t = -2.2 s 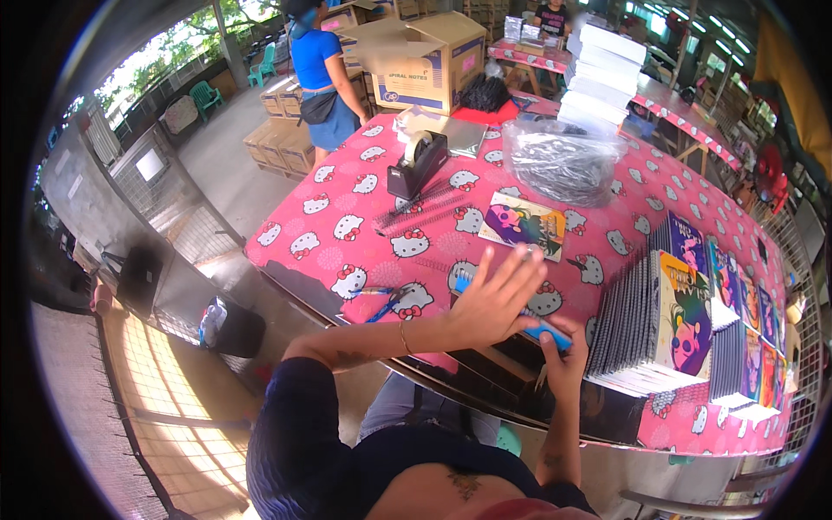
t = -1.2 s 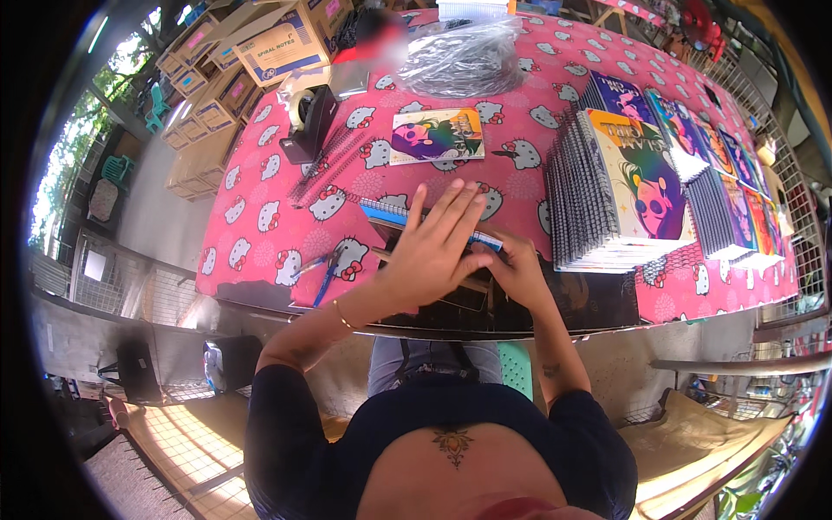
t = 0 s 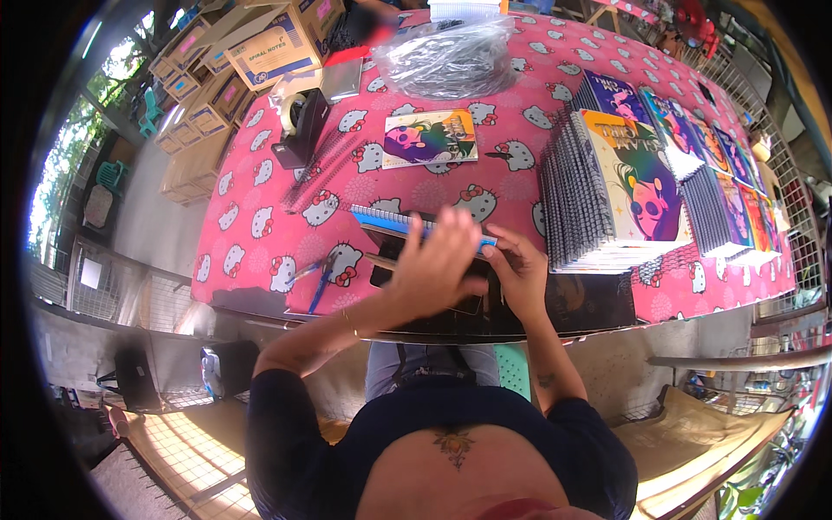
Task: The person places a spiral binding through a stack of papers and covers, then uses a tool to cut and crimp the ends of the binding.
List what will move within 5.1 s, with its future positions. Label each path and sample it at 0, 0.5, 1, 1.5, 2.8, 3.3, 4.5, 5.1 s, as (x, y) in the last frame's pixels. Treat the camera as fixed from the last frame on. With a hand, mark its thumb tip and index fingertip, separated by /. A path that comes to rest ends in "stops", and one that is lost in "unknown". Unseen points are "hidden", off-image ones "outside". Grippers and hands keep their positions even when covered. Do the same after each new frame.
Glam Girl notebook with blue back: (422, 234) (423, 229) (421, 235) (423, 234) (634, 172) stops
Glam Girl notebook with blue back: (430, 138) (430, 138) (430, 138) (430, 138) (439, 143) (471, 139) (465, 242) (476, 267)
bunch of black spiral coils: (316, 169) (316, 169) (316, 169) (316, 169) hidden hidden (323, 160) (340, 86)
black spiral coil: (416, 221) (421, 219) (422, 223) (424, 224) (595, 174) stops
left hand: (484, 289)/(474, 229) (485, 262)/(477, 210) (472, 248)/(470, 237) (462, 253)/(472, 235) (450, 145)/(463, 129) (436, 114)/(455, 98) (305, 167)/(302, 163) (326, 103)/(322, 96)
right hand: (484, 250)/(489, 227) (482, 251)/(487, 229) (492, 245)/(499, 239) (487, 258)/(489, 237) (727, 307)/(735, 287) (515, 218)/(557, 175) (489, 260)/(505, 234) (498, 281)/(516, 258)

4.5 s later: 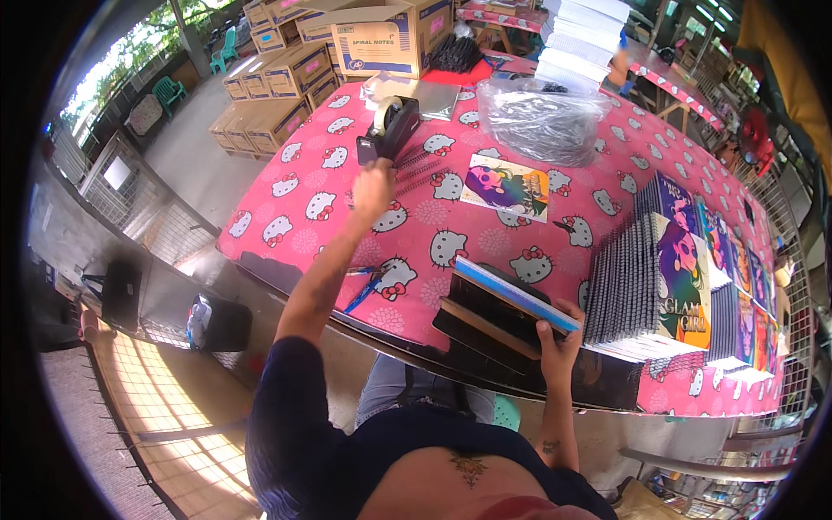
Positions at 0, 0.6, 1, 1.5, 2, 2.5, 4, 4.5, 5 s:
Glam Girl notebook with blue back: (516, 298) (518, 324) (517, 328) (516, 300) (520, 299) (523, 298) (513, 294) (520, 292) (528, 294)
bunch of black spiral coils: (406, 170) (443, 106) (468, 117) stops
black spiral coil: hidden hidden hidden (407, 198) (433, 216) (406, 269) (429, 261) (438, 271) (462, 269)
left hand: (390, 170)/(387, 165) (428, 118)/(426, 110) (444, 151)/(439, 140) (419, 187)/(416, 174) (437, 201)/(432, 188) (439, 278)/(447, 253) (481, 324)/(483, 274) (486, 350)/(507, 300) (508, 328)/(521, 273)
right hand: (538, 321)/(558, 303) (539, 342)/(559, 326) (540, 345)/(560, 329) (550, 313)/(584, 281) (482, 275)/(484, 266) (475, 273)/(480, 271) (519, 296)/(518, 276) (526, 299)/(520, 279) (538, 309)/(554, 267)

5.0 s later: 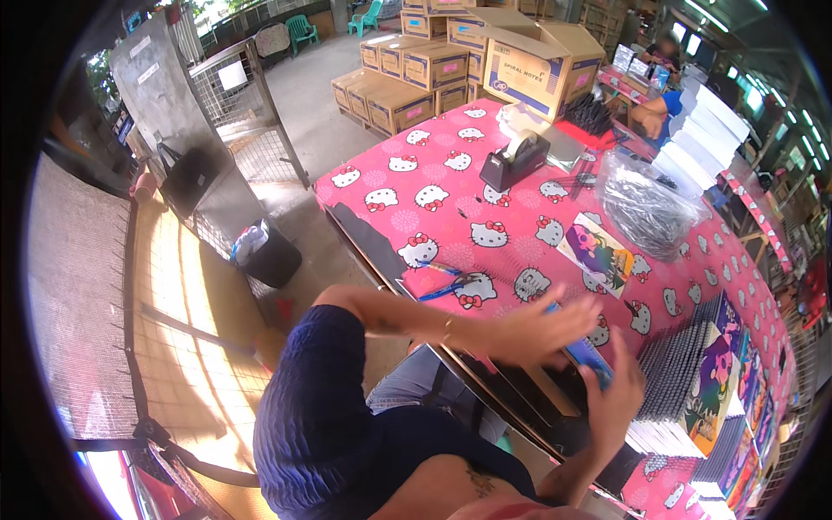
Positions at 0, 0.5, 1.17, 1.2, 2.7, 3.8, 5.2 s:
Glam Girl notebook with blue back: (582, 351) (582, 357) (569, 328) (568, 329) (568, 331) (781, 402) (718, 388)
dark wooden slotted holder: (539, 383) (539, 383) (539, 383) (539, 383) (539, 383) hidden (543, 350)
black spiral coil: (539, 305) (555, 316) (566, 311) (567, 313) (574, 324) hidden (702, 374)
left hand: (555, 373)/(588, 328) (557, 383)/(597, 345) (573, 397)/(616, 360) (584, 389)/(627, 348) (584, 373)/(601, 363) (797, 356)/(814, 322) (582, 262)/(578, 234)
right hand: (591, 364)/(620, 333) (597, 374)/(619, 357) (589, 376)/(588, 371) (588, 375)/(587, 372) (600, 383)/(610, 376) (743, 446)/(756, 441) (556, 379)/(575, 359)

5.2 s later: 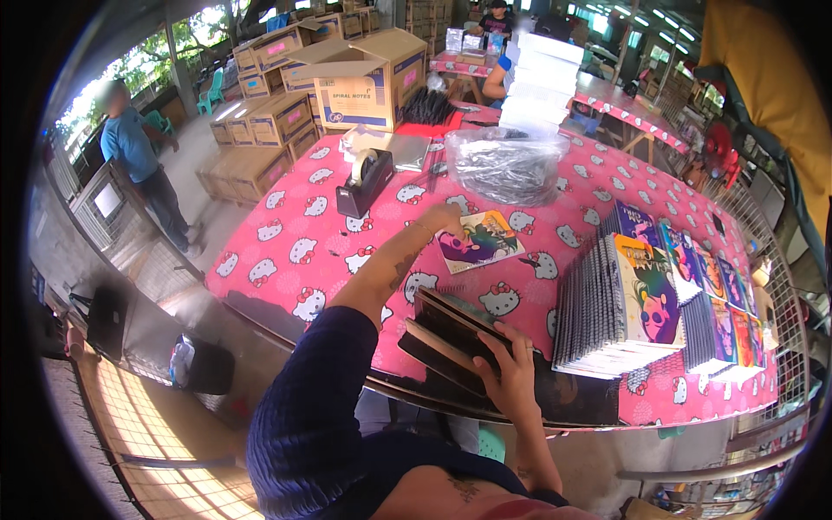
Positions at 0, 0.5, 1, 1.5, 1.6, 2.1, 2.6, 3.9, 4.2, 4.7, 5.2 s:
Glam Girl notebook with blue back: (478, 242) (536, 226) (505, 305) (516, 306) (508, 313) (458, 317) (473, 303) (485, 307) stops
black spiral coil: hidden hidden hidden hidden hidden hidden (389, 248) (374, 285) (373, 284) (393, 283) (411, 289)
left hand: (464, 244)/(450, 221) (489, 231)/(495, 225) (462, 309)/(475, 285) (482, 308)/(492, 296) (477, 308)/(489, 289) (406, 289)/(398, 273) (405, 252)/(407, 232) (417, 289)/(412, 281) (422, 294)/(420, 281) (446, 305)/(436, 258) (452, 309)/(440, 254)
right hand: (478, 361)/(484, 335) (582, 313)/(551, 286) (526, 342)/(528, 334) (545, 341)/(550, 328) (536, 345)/(544, 329) (498, 345)/(529, 319) (484, 320)/(504, 290) (435, 298)/(435, 290) (436, 299)/(436, 290) (453, 297)/(450, 291) (480, 312)/(473, 297)

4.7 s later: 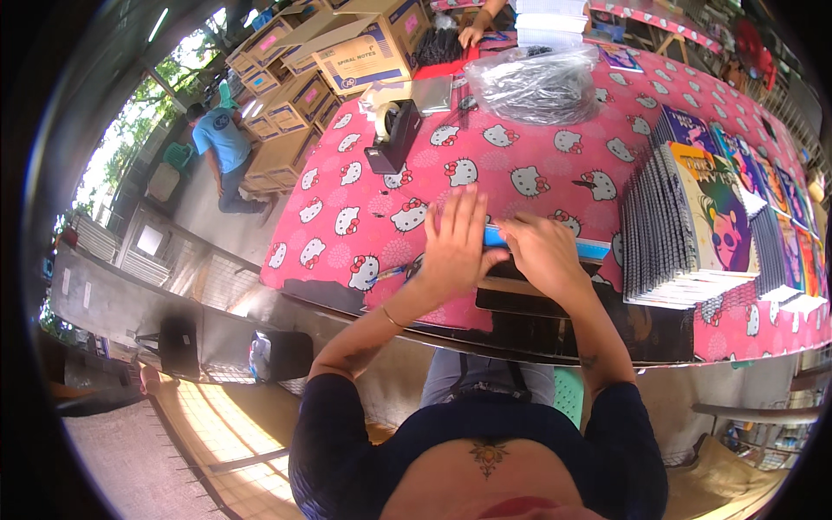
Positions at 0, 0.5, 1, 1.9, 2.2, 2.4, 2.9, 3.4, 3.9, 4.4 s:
Glam Girl notebook with blue back: (546, 244) (542, 247) (541, 251) (537, 256) (530, 263) (529, 255) (530, 263) (540, 265) (545, 265) (533, 255)
black spiral coil: (445, 231) (465, 234) (493, 235) (500, 238) (492, 245) (492, 239) (501, 245) (514, 250) (524, 248) (508, 237)
left hand: (502, 246)/(482, 198) (511, 248)/(486, 193) (530, 293)/(529, 240) (543, 318)/(544, 259) (546, 290)/(547, 232) (558, 288)/(557, 225) (553, 287)/(543, 254) (530, 283)/(519, 263) (541, 264)/(525, 257) (555, 332)/(552, 277)
right hand: (508, 236)/(504, 231) (539, 249)/(529, 234) (542, 253)/(535, 227) (570, 265)/(578, 256) (563, 270)/(572, 260) (563, 270)/(571, 261) (565, 275)/(567, 264) (567, 277)/(565, 262) (573, 272)/(569, 259) (574, 267)/(571, 254)

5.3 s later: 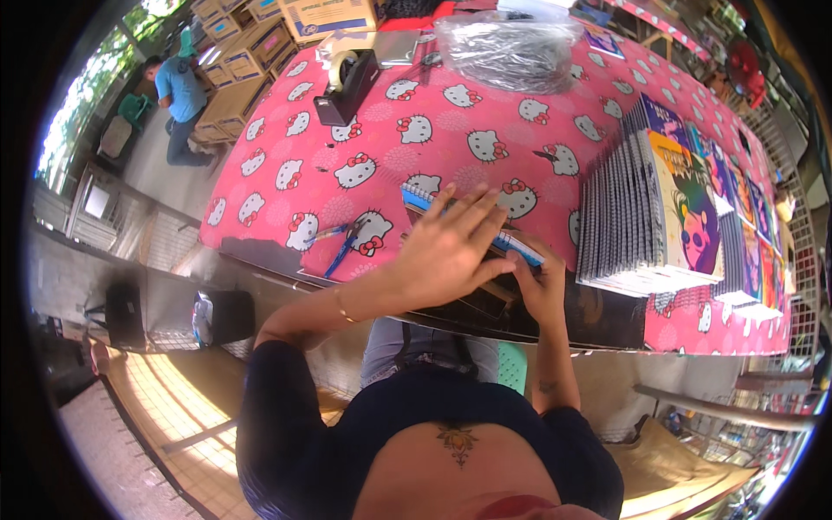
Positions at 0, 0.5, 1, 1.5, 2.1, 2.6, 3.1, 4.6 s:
Glam Girl notebook with blue back: (471, 227) (470, 227) (467, 228) (466, 224) (471, 224) (474, 220) (728, 144) (628, 197)
tall stack of spiral notebooks: (646, 216) (646, 216) (646, 216) (646, 216) (646, 216) (646, 216) (646, 216) (593, 218)
black spiral coil: (449, 208) (442, 207) (438, 207) (447, 208) (462, 215) (469, 215) (666, 139) (597, 222)
left hand: (506, 275)/(500, 211) (499, 246)/(509, 226) (510, 252)/(515, 207) (514, 266)/(513, 199) (518, 244)/(523, 220) (509, 249)/(518, 232) (677, 171)/(704, 178) (380, 161)/(372, 132)
right hand: (509, 256)/(507, 237) (513, 255)/(515, 241) (512, 254)/(518, 239) (519, 261)/(520, 240) (523, 260)/(527, 239) (533, 241)/(545, 242) (712, 278)/(740, 269) (669, 203)/(644, 198)

